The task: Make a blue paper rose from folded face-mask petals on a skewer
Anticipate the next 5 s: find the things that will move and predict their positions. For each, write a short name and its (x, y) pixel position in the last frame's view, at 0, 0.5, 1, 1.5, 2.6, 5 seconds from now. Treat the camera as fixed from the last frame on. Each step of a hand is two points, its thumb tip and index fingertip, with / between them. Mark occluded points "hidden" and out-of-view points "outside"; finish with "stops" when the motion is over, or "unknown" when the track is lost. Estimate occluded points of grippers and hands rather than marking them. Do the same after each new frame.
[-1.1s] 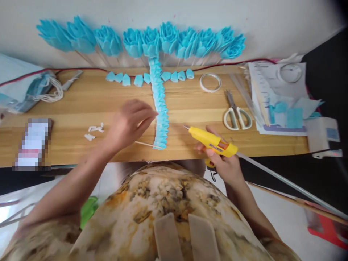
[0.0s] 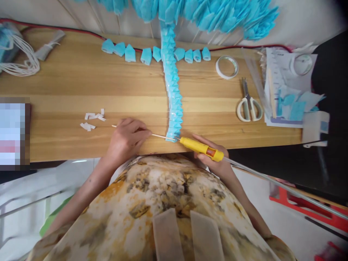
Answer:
yellow hot glue gun: (201, 149) (201, 148) (200, 146) (200, 146) (226, 137) (199, 92)
left hand: (147, 133)/(150, 136) (147, 133)/(150, 136) (147, 133)/(151, 135) (147, 133)/(151, 135) (145, 132)/(149, 136) (294, 123)/(273, 138)
right hand: (195, 153)/(191, 136) (194, 152)/(190, 135) (192, 153)/(190, 134) (192, 153)/(191, 134) (216, 143)/(213, 127) (205, 111)/(194, 97)

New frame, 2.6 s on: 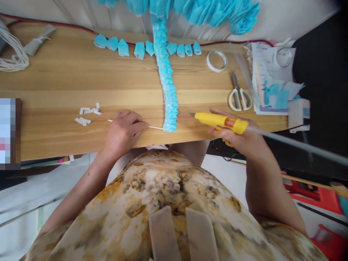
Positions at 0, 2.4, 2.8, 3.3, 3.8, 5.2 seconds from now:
yellow hot glue gun: (220, 123) (192, 80) (214, 61) (204, 94) (199, 126) (197, 126)
left hand: (143, 124)/(146, 129) (278, 95)/(261, 115) (243, 145)/(241, 143) (146, 125)/(149, 123) (145, 122)/(147, 126) (144, 122)/(145, 128)
right hand: (211, 128)/(207, 115) (199, 97)/(188, 87) (203, 70)/(195, 73) (204, 95)/(192, 102) (198, 132)/(189, 136) (194, 135)/(199, 141)

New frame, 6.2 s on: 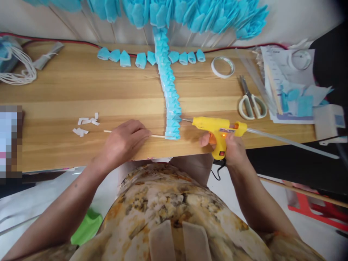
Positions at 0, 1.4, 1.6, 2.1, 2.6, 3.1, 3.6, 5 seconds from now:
yellow hot glue gun: (219, 130) (216, 132) (216, 131) (207, 138) (238, 125) (211, 132) (210, 131) (224, 128)
right hand: (227, 132)/(204, 140) (222, 136)/(201, 138) (224, 136)/(202, 140) (226, 137)/(196, 154) (236, 130)/(224, 121) (234, 131)/(201, 143) (231, 131)/(201, 143) (241, 128)/(211, 136)

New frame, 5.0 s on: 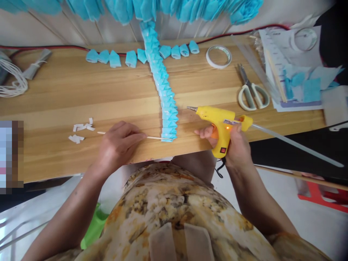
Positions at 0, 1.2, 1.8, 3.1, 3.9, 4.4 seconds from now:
yellow hot glue gun: (222, 123) (218, 126) (206, 136) (201, 138) (226, 128) (211, 71)
wooden skewer: (134, 136) (134, 134) (134, 134) (133, 134) (133, 134) (131, 124)
left hand: (140, 137)/(146, 138) (140, 135)/(147, 136) (140, 133)/(147, 134) (140, 132)/(148, 135) (140, 132)/(146, 133) (140, 122)/(144, 125)
right hand: (240, 121)/(209, 132) (227, 129)/(204, 132) (204, 145)/(191, 135) (196, 147)/(198, 151) (218, 136)/(206, 130) (219, 63)/(201, 84)

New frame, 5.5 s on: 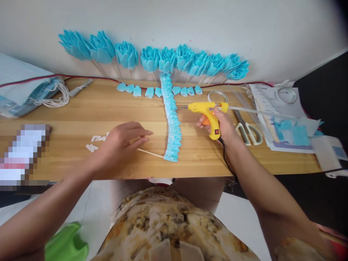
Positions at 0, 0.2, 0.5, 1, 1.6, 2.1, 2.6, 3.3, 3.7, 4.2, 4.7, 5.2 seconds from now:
yellow hot glue gun: (208, 112) (210, 112) (214, 111) (216, 110) (206, 120) (208, 142) (205, 144) (202, 147) (202, 150) (201, 157) stops
left hand: (149, 138)/(152, 136) (152, 102)/(149, 110) (153, 84)/(154, 91) (157, 79)/(159, 85) (151, 146)/(153, 142) (147, 155)/(151, 149) (147, 157)/(152, 151) (146, 154)/(150, 148) (148, 154)/(150, 147) (147, 154)/(150, 148) (147, 154)/(151, 150) (146, 154)/(152, 151)
right hand: (214, 105)/(202, 117) (216, 104)/(204, 117) (220, 103)/(207, 116) (223, 102)/(208, 114) (213, 115)/(200, 125) (212, 141)/(197, 145) (208, 145)/(196, 145) (203, 149)/(191, 150) (202, 152)/(197, 161) (199, 161)/(197, 169) (197, 162)/(194, 165) (196, 161)/(192, 162)

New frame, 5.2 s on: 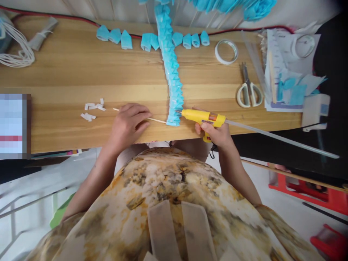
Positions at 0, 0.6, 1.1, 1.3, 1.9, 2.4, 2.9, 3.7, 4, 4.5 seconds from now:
yellow hot glue gun: (203, 119) (202, 118) (205, 123) (216, 115) (203, 114) (202, 113) (202, 113) (211, 105) (207, 106) (206, 108)
right hand: (199, 123)/(194, 125) (196, 123)/(200, 132) (197, 131)/(195, 117) (214, 118)/(200, 120) (199, 117)/(198, 128) (198, 116)/(195, 126) (196, 116)/(198, 125) (209, 108)/(199, 113) (206, 107)/(195, 108) (201, 109)/(200, 122)

